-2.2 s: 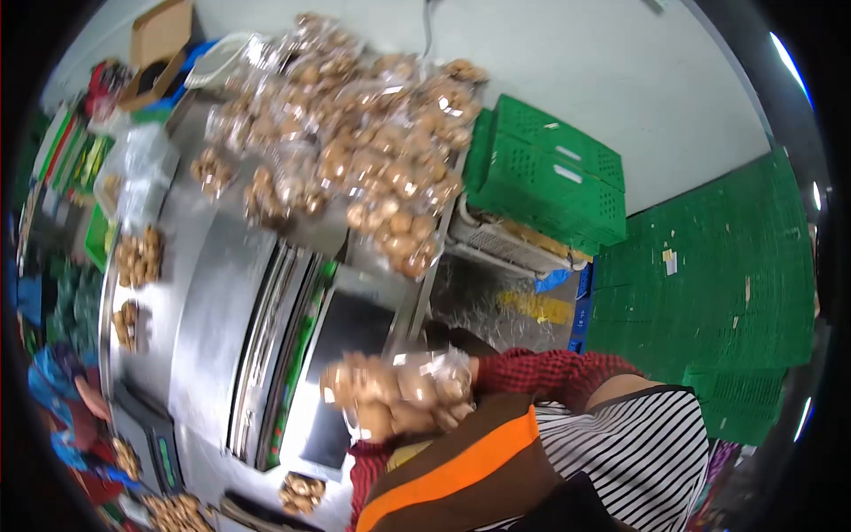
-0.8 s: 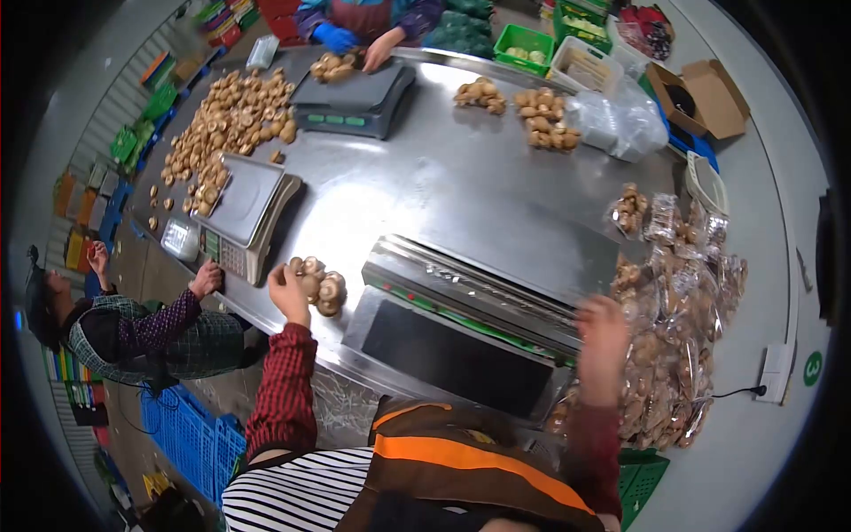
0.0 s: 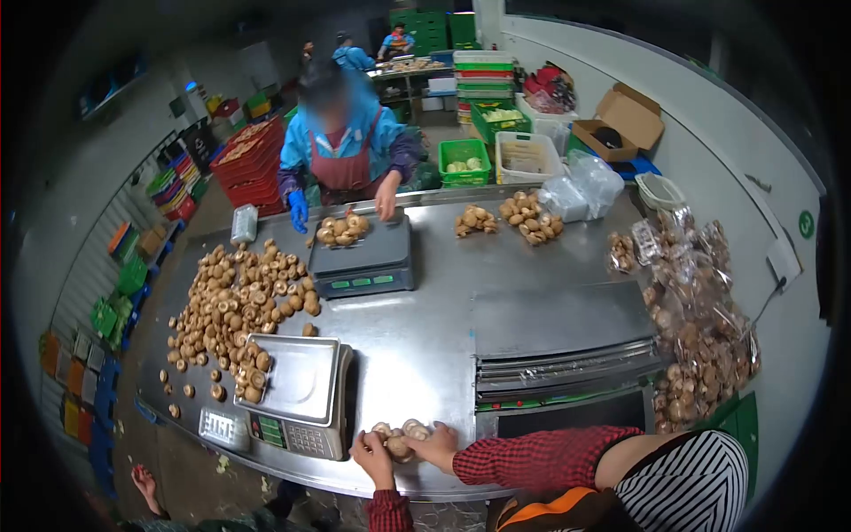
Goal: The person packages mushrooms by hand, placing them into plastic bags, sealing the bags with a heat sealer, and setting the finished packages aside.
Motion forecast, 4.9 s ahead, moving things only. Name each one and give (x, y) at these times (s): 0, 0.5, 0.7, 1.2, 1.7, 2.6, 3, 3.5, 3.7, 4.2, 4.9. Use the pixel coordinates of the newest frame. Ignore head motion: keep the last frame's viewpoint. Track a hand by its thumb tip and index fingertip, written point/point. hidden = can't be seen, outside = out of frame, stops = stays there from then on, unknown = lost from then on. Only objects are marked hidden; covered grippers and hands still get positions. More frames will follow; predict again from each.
clear tray of mushrooms: (402, 439) (510, 330) (574, 310) (587, 319) stops
left hand: (370, 435)/(364, 432) (484, 329)/(466, 320) (554, 302)/(541, 298) (509, 360)/(504, 359) (520, 373)/(523, 363) (533, 368)/(531, 365) (530, 368)/(527, 365) (531, 365)/(527, 363) (532, 365)/(528, 362) (530, 364)/(525, 362) (539, 381)/(538, 384)
right hand: (402, 442)/(436, 427) (524, 330)/(555, 307) (589, 305)/(608, 297) (657, 335)/(659, 333) (648, 354)/(651, 344) (648, 348)/(653, 338) (644, 355)/(645, 346) (642, 354)/(642, 349) (641, 354)/(645, 348) (637, 353)/(643, 349) (657, 352)/(656, 351)

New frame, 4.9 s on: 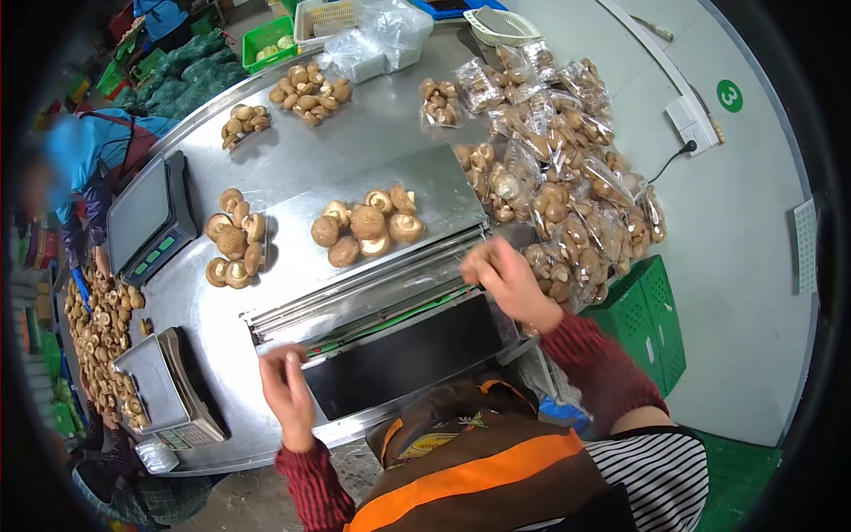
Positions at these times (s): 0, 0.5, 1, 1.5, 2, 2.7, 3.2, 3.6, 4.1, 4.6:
clear tray of mushrooms: (367, 225) (367, 225) (367, 225) (373, 232) (367, 238) (408, 313) (442, 369) (456, 367) (529, 415) (648, 227)
left hand: (292, 355)/(294, 357) (329, 375)/(335, 378) (219, 312)/(235, 352) (359, 264)/(329, 204) (330, 261)/(315, 252) (335, 329)/(339, 357) (379, 366)/(376, 384) (419, 345)/(414, 351) (535, 379)/(550, 379) (499, 313)/(503, 313)
right hand: (477, 267)/(477, 265) (473, 306)/(471, 307) (514, 183)/(514, 219) (396, 153)/(391, 172) (412, 201)/(427, 205) (479, 282)/(468, 296) (507, 354)/(507, 360) (487, 378)/(481, 368) (584, 404)/(578, 372) (651, 257)/(656, 253)

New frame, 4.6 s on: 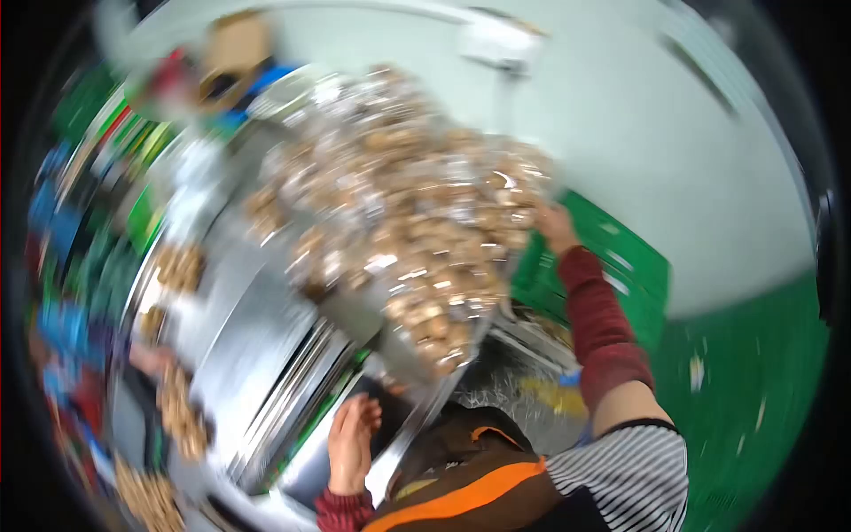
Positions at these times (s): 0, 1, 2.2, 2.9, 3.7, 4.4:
clear tray of mushrooms: (181, 412) (199, 414) (195, 409) (234, 390) (309, 450) (388, 463)
left hand: (351, 406)/(364, 399) (213, 433)/(171, 433) (171, 475)/(184, 485) (232, 431)/(199, 405) (266, 473)/(277, 481) (340, 452)/(349, 455)
right hand: (532, 216)/(537, 206) (173, 394)/(181, 390) (244, 319)/(252, 334) (229, 337)/(256, 338) (338, 415)/(339, 424) (403, 453)/(391, 451)

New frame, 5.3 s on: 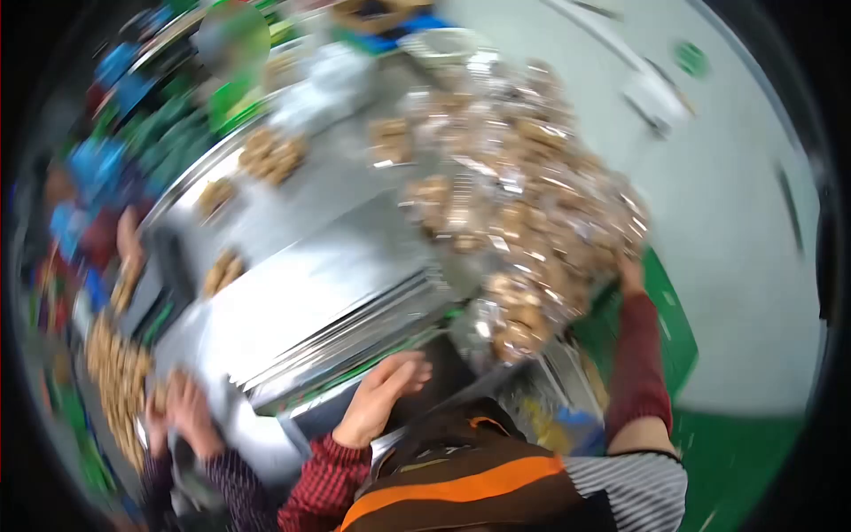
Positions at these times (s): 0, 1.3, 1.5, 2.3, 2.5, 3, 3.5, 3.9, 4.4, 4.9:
clear tray of mushrooms: hidden (314, 291) (315, 289) (315, 289) (316, 292) (323, 288) (366, 366) (416, 407) (439, 478) (457, 279)
left hand: (405, 366)/(419, 359) (265, 308)/(265, 304) (260, 364)/(260, 371) (259, 281)/(261, 269) (301, 331)/(265, 281) (276, 325)/(286, 328) (297, 379)/(308, 392) (344, 405)/(339, 418) (407, 453)/(423, 435) (374, 387)/(410, 382)
right hand: (616, 251)/(618, 241) (347, 269)/(358, 255) (405, 295)/(421, 282) (338, 205)/(334, 216) (334, 221)/(339, 233) (368, 271)/(375, 255) (421, 337)/(412, 343) (481, 390)/(485, 396) (435, 469)/(420, 449) (508, 271)/(506, 261)

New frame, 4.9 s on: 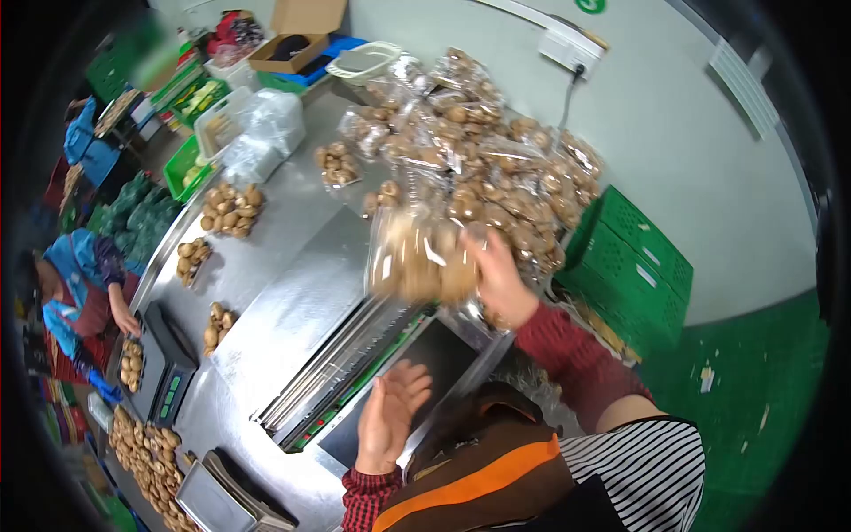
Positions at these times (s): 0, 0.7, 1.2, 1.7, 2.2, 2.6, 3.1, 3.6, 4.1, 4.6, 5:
clear tray of mushrooms: (218, 327) (217, 333) (210, 329) (175, 293) (296, 308) (301, 312) (301, 312) (305, 315) (308, 312) (379, 383) (440, 387)
left hand: (375, 376)/(409, 364) (220, 355)/(219, 361) (211, 348)/(206, 350) (166, 312)/(164, 309) (286, 325)/(255, 322) (307, 397)/(294, 410) (184, 359)/(199, 341) (310, 348)/(264, 314) (272, 340)/(284, 347) (330, 407)/(336, 422) (383, 380)/(379, 395)
right hand: (464, 236)/(462, 230) (216, 290)/(228, 291) (210, 297)/(222, 301) (183, 258)/(190, 267) (311, 266)/(328, 264) (396, 303)/(417, 290) (336, 166)/(324, 184) (315, 249)/(331, 261) (339, 266)/(344, 268) (426, 338)/(434, 342) (487, 343)/(488, 349)

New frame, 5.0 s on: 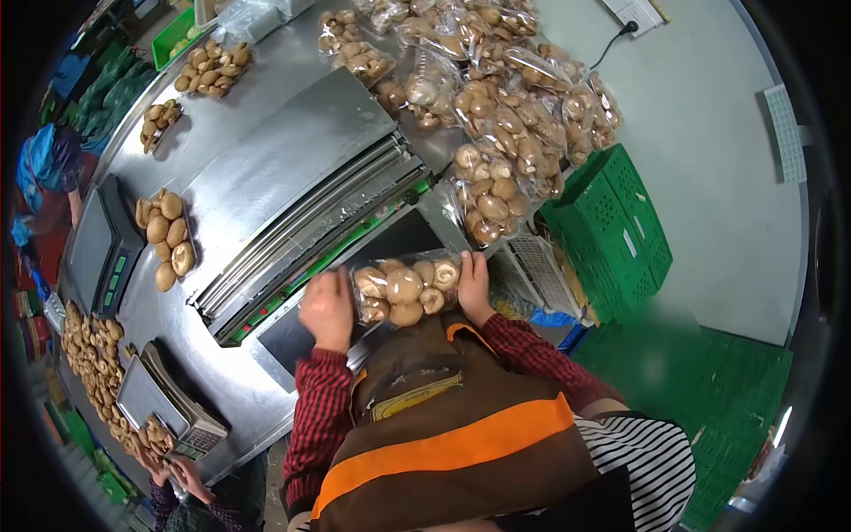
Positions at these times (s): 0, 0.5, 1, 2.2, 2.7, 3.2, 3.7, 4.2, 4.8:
clear tray of mushrooms: (406, 290) (425, 351) (369, 28) hidden hidden hidden hidden hidden hidden
clear tray of mushrooms: (166, 237) (166, 237) (166, 237) (166, 237) (166, 237) (270, 194) (276, 185) (350, 283) (430, 304)
left hand: (343, 270)/(335, 287) (378, 332)/(425, 334) (174, 267)/(182, 250) (238, 283)/(232, 300) (124, 215)/(140, 194) (250, 229)/(208, 190) (214, 219)/(230, 229) (280, 312)/(291, 328) (390, 271)/(401, 273)
right hand: (464, 253)/(463, 260) (475, 311)/(448, 284) (415, 18)/(420, 19) (369, 172)/(391, 165) (297, 31)/(276, 49) (263, 122)/(301, 133) (314, 123)/(318, 135) (405, 233)/(408, 243) (457, 298)/(439, 292)

